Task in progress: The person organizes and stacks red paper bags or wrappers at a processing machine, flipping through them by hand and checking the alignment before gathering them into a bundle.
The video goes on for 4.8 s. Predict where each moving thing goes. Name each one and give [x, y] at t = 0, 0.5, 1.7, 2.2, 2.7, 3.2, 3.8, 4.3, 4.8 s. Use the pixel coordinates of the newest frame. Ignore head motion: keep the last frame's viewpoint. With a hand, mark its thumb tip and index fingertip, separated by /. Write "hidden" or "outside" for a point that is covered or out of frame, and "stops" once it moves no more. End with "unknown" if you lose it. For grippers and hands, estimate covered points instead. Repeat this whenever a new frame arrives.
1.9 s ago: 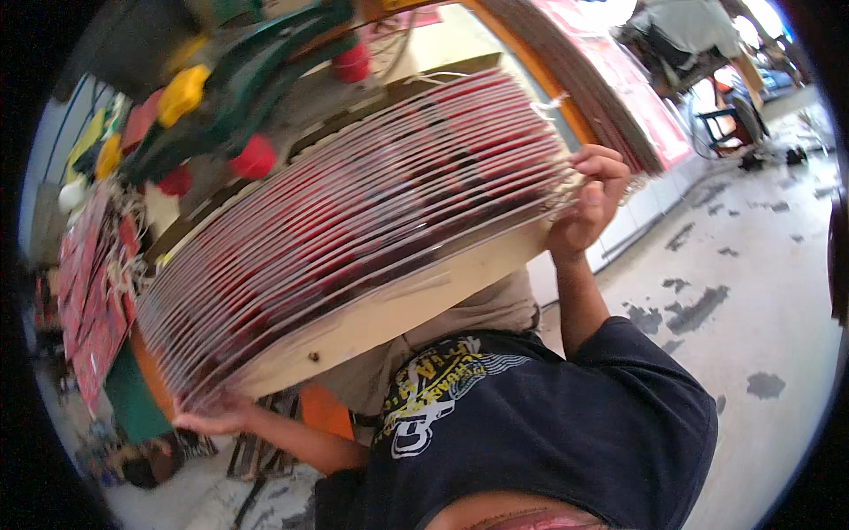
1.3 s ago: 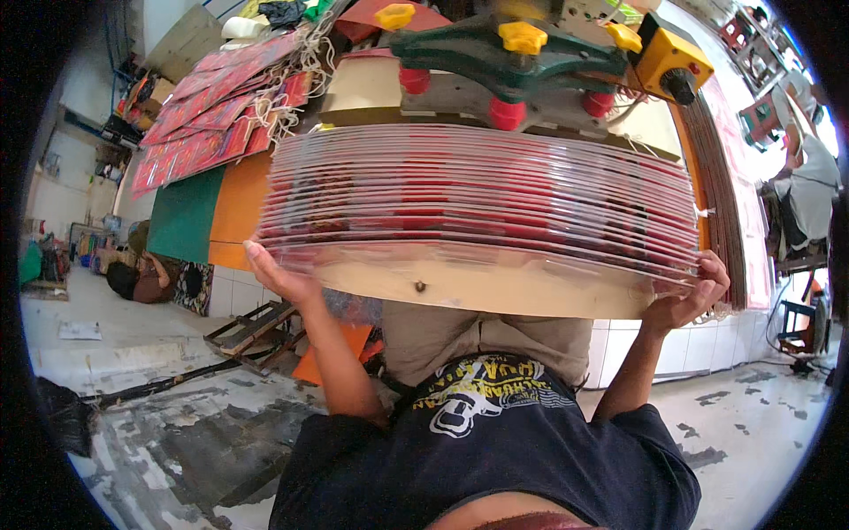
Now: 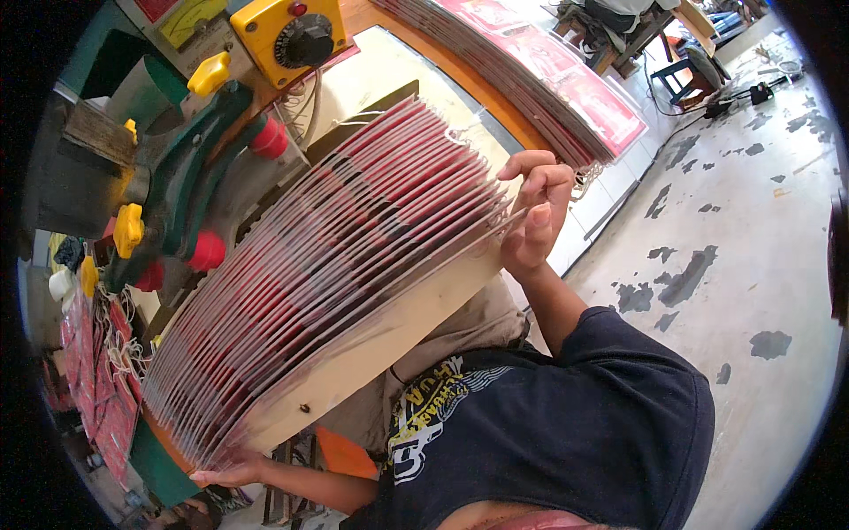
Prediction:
right hand: [542, 209]/[529, 184] [537, 203]/[520, 182] [543, 208]/[530, 185] [535, 220]/[533, 193] [536, 227]/[534, 202] [534, 236]/[530, 206] [537, 227]/[527, 181] [531, 223]/[524, 187] [532, 228]/[523, 180]

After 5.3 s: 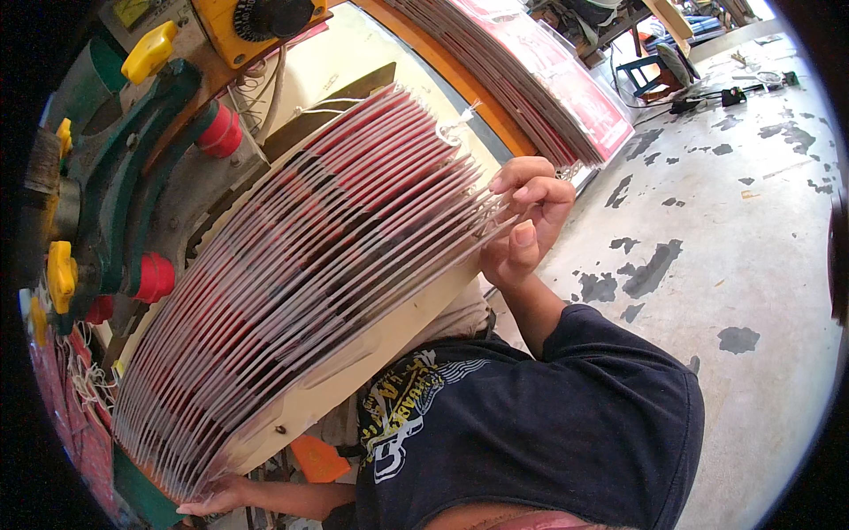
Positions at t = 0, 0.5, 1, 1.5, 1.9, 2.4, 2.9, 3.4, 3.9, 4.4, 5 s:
stack of red paper bags: [305, 288] [305, 288] [306, 291] [307, 291] [306, 293] [306, 293] [309, 297] [314, 303] [318, 307] stops
right hand: [525, 229]/[523, 192] [520, 231]/[515, 193] [502, 228]/[517, 199] [503, 225]/[517, 182] [503, 225]/[503, 164] [505, 228]/[506, 167] [505, 225]/[502, 179] [506, 223]/[503, 184] [503, 221]/[498, 157] [501, 222]/[495, 169] [504, 219]/[495, 164]

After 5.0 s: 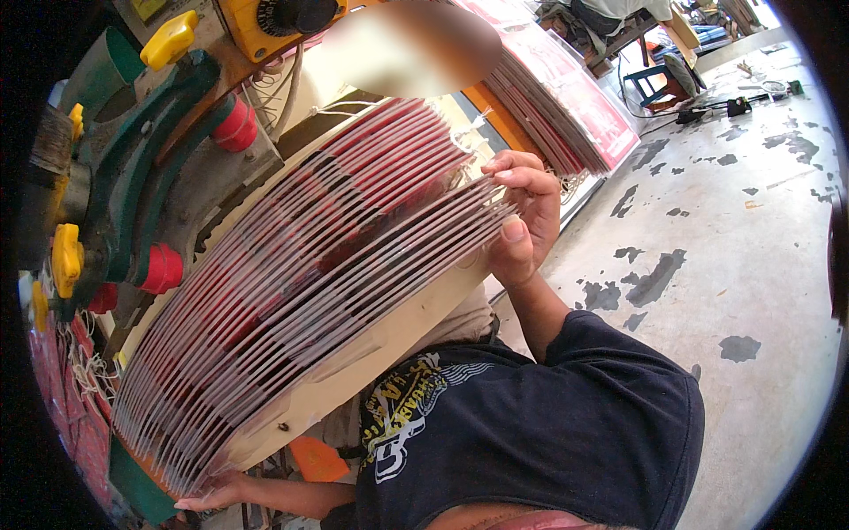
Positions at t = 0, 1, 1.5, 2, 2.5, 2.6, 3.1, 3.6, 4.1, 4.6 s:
stack of red paper bags: [332, 302] [275, 347] [252, 404] [243, 411] [261, 388] [270, 383] [317, 331] [328, 343] [311, 304] [288, 324]
left hand: [175, 499]/[162, 474] [187, 506]/[169, 469] [205, 507]/[182, 473] [201, 521]/[164, 467] [194, 517]/[166, 458] [195, 516]/[169, 459] [180, 506]/[173, 457] [174, 516]/[166, 479] [167, 501]/[158, 452] [175, 496]/[162, 435]
right hand: [512, 224]/[504, 170] [529, 205]/[494, 147] [540, 195]/[504, 165] [530, 192]/[508, 152] [538, 191]/[487, 151] [534, 240]/[476, 163] [480, 257]/[466, 194] [486, 271]/[479, 211] [559, 268]/[545, 139] [361, 434]/[262, 359]

